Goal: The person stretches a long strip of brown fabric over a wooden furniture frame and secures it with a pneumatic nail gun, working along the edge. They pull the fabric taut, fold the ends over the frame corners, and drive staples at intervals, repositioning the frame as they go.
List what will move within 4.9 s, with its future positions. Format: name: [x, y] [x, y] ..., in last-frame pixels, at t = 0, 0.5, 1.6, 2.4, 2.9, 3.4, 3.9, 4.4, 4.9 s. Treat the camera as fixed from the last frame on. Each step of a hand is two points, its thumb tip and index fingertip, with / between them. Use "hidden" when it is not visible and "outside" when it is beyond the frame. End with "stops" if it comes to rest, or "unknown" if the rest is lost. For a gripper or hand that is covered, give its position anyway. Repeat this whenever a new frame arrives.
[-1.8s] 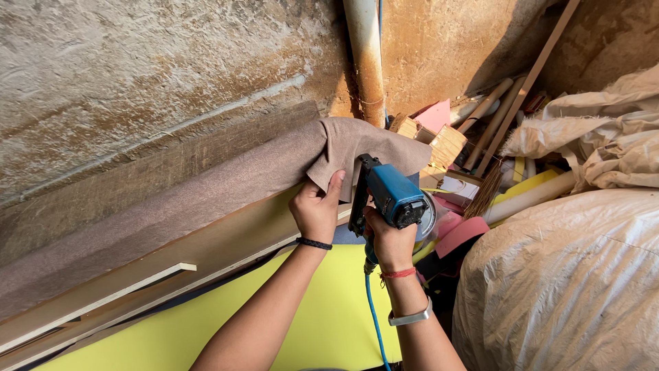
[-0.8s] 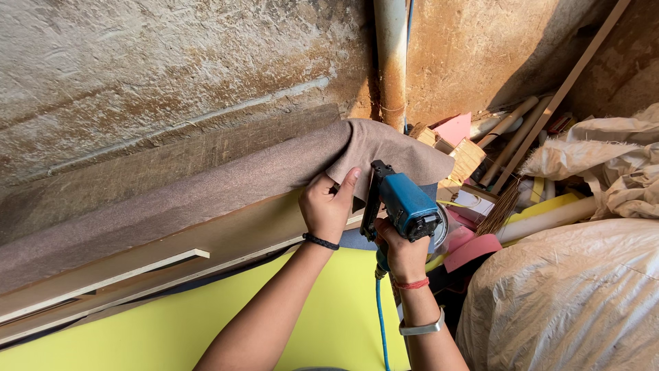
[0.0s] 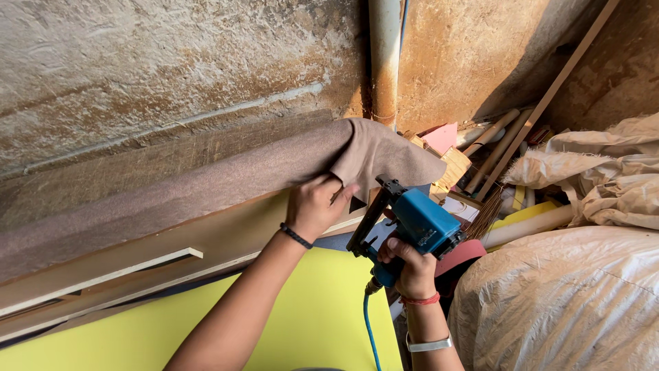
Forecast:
blue pneumatic staple gun: [410, 229] [370, 247] [198, 314] outside outside outside [124, 349] outside outside
long wooden frame covered in brown fabric: [185, 222] [141, 245] [60, 289] outside outside [75, 343] [93, 321] [247, 229] [247, 229]
left hand: [354, 187]/[341, 187] [173, 170]/[164, 181] [102, 247]/[89, 216] outside outside outside outside outside outside
right hand: [393, 241]/[389, 220] [379, 257]/[356, 231] [186, 331]/[196, 290] outside/[158, 359] outside outside [128, 342]/[123, 339] outside outside

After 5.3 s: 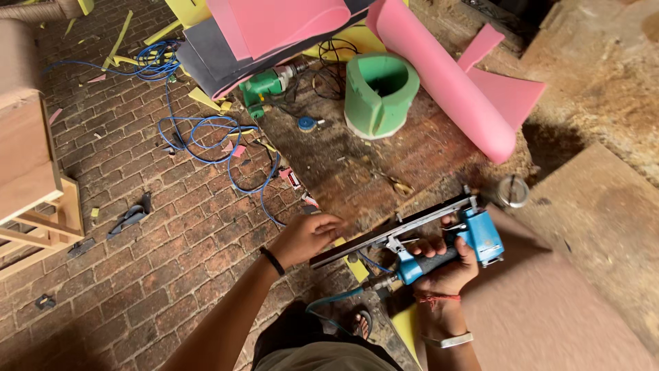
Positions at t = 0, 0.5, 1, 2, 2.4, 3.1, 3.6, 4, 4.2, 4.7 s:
blue pneumatic staple gun: [453, 242] [418, 187] [396, 205] [377, 270] [396, 272] [324, 294] outside outside outside outside
strip of metal staples: hidden hidden hidden [388, 103] [359, 212] [342, 194] [342, 194] [342, 194] [342, 194] hidden
strip of metal staples: hidden hidden hidden [392, 93] [355, 206] [348, 247] outside hidden hidden hidden
left hand: [340, 233]/[343, 225] [372, 110]/[377, 105] [400, 139]/[395, 138] [388, 112]/[393, 107] [347, 211]/[354, 205] [344, 245]/[346, 234] outside outside outside outside
right hand: [460, 241]/[447, 222] [428, 193]/[424, 183] [400, 207]/[399, 202] [381, 274]/[381, 261] [402, 275]/[405, 259] [320, 302]/[336, 285] outside outside outside outside

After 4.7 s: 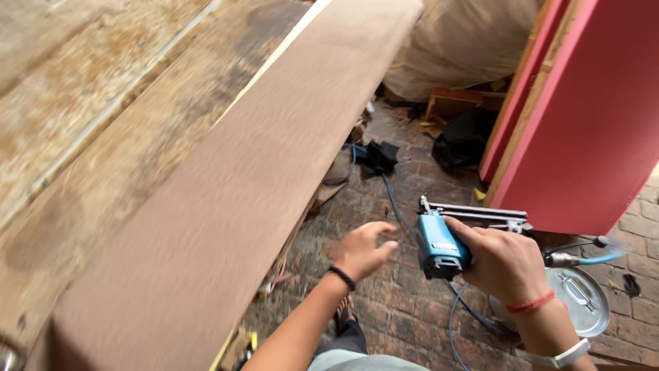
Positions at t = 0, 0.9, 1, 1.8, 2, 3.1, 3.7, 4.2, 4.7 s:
blue pneumatic staple gun: [453, 237] [461, 62] [461, 56] [365, 4] [352, 34] [349, 11] stops
long wooden frame covered in brown fabric: [252, 170] [291, 115] [297, 111] [261, 63] [231, 59] outside stops
left hand: [394, 243]/[392, 228] [351, 118]/[352, 97] [350, 120]/[351, 98] [251, 50]/[233, 49] [221, 48]/[194, 43] outside outside outside outside
right hand: [461, 262]/[449, 218] [457, 87]/[456, 67] [460, 79]/[457, 65] [376, 31]/[363, 15] [362, 49]/[343, 44] outside outside outside outside

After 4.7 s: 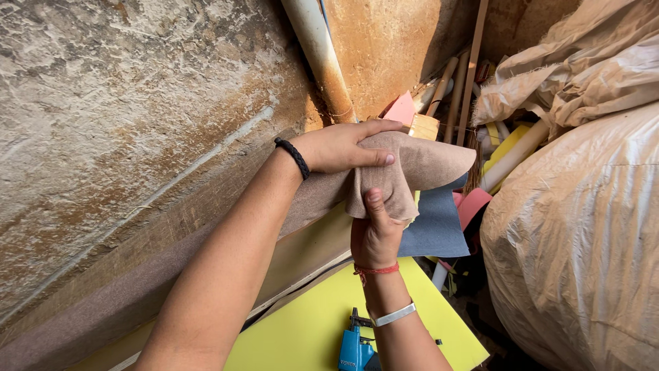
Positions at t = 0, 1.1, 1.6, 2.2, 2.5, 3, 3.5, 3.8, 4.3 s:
blue pneumatic staple gun: [358, 345] [358, 345] [358, 345] [370, 342] [426, 250] [414, 214] [377, 318] [368, 321] [368, 321]
left hand: [393, 159]/[406, 126] [384, 168]/[396, 123] [381, 162]/[388, 114] [380, 158]/[390, 111] [373, 174]/[390, 106] [361, 172]/[382, 112] [351, 117]/[355, 131] [358, 120]/[366, 121] [351, 124]/[362, 111]
right hand: [375, 190]/[385, 162] [378, 181]/[372, 179] [378, 172]/[371, 177] [383, 351]/[382, 324] [399, 261]/[402, 255] [391, 227]/[390, 211] [362, 305]/[367, 273] [363, 175]/[357, 174] [358, 180]/[355, 174]

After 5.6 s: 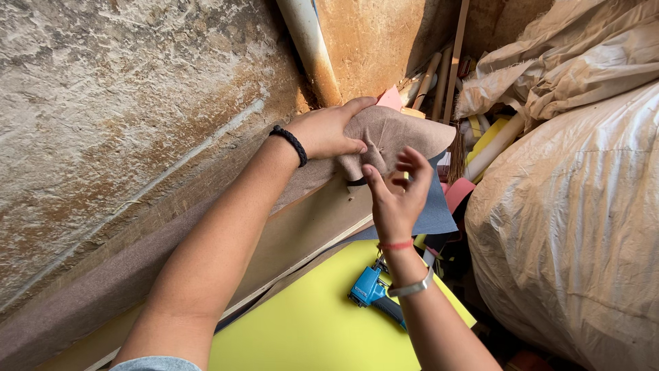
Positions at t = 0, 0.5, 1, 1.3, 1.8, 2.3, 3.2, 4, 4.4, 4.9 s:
blue pneumatic staple gun: [375, 290] [375, 290] [381, 288] [387, 263] [402, 188] [403, 183] [388, 194] [376, 194] [379, 195] [391, 299]
left hand: [363, 152]/[372, 98] [365, 142]/[358, 97] [366, 140]/[358, 94] [365, 140]/[357, 95] [366, 139]/[358, 94] [342, 132]/[352, 89] [338, 152]/[359, 91] [330, 110]/[337, 100] [327, 107]/[330, 100] [217, 174]/[205, 191]
right hand: [373, 171]/[397, 160] [360, 157]/[365, 159] [391, 305]/[391, 284] [376, 271]/[389, 257] [383, 198]/[387, 192] [383, 197]/[384, 178] [376, 204]/[380, 198] [369, 210]/[370, 204] [374, 219]/[380, 216] [408, 340]/[419, 340]

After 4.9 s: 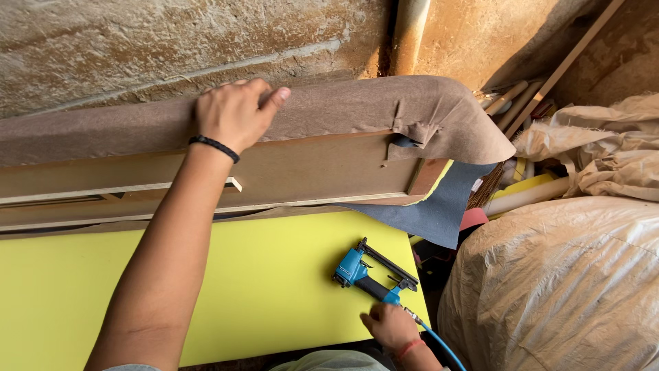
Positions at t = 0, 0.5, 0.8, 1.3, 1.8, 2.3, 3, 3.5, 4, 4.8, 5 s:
long wooden frame covered in brown fabric: [165, 165] [70, 199] [64, 197] outside outside outside outside outside outside outside outside
left hand: [285, 93]/[264, 103] [259, 117]/[251, 102] [106, 114]/[104, 126] [66, 113]/[84, 120] outside outside outside outside outside outside outside
right hand: [366, 319]/[374, 324] [337, 361]/[346, 352] [282, 290]/[292, 272] [96, 127]/[148, 121] [84, 109]/[139, 118] outside outside/[19, 136] outside outside outside outside

